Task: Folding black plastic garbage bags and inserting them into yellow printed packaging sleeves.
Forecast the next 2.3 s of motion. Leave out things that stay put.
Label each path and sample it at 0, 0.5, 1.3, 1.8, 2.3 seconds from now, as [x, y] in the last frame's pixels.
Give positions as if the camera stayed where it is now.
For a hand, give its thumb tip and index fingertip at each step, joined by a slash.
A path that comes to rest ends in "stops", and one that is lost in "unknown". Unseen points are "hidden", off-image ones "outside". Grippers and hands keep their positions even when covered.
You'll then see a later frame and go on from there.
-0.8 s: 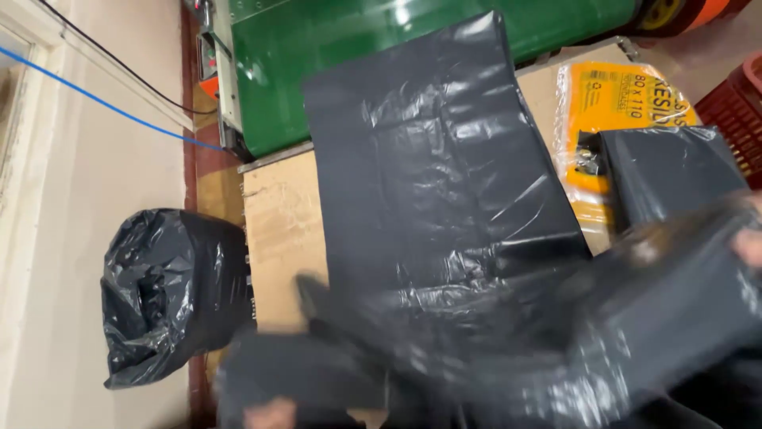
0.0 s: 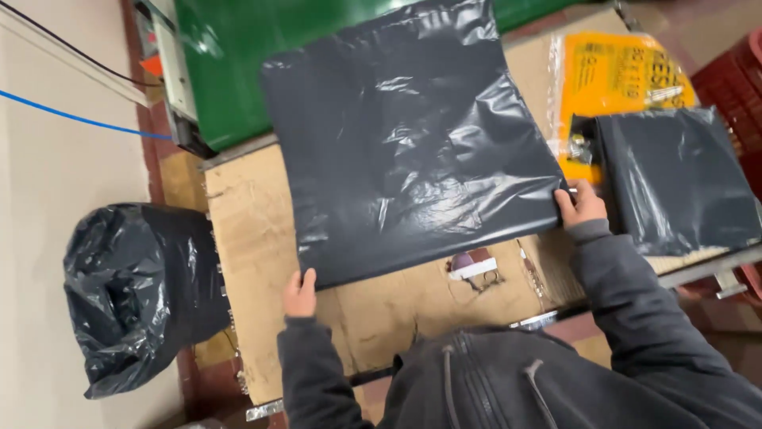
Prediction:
black plastic garbage bags: [405, 149] [413, 178] [404, 176] [430, 182] [421, 213]
left hand: [312, 271]/[311, 274] [417, 225]/[396, 201] [393, 142]/[391, 133] [259, 181]/[302, 171] [310, 183]/[301, 169]
right hand: [556, 193]/[565, 187] [493, 236]/[490, 203] [452, 70]/[465, 57] [519, 117]/[508, 107] [477, 113]/[468, 98]

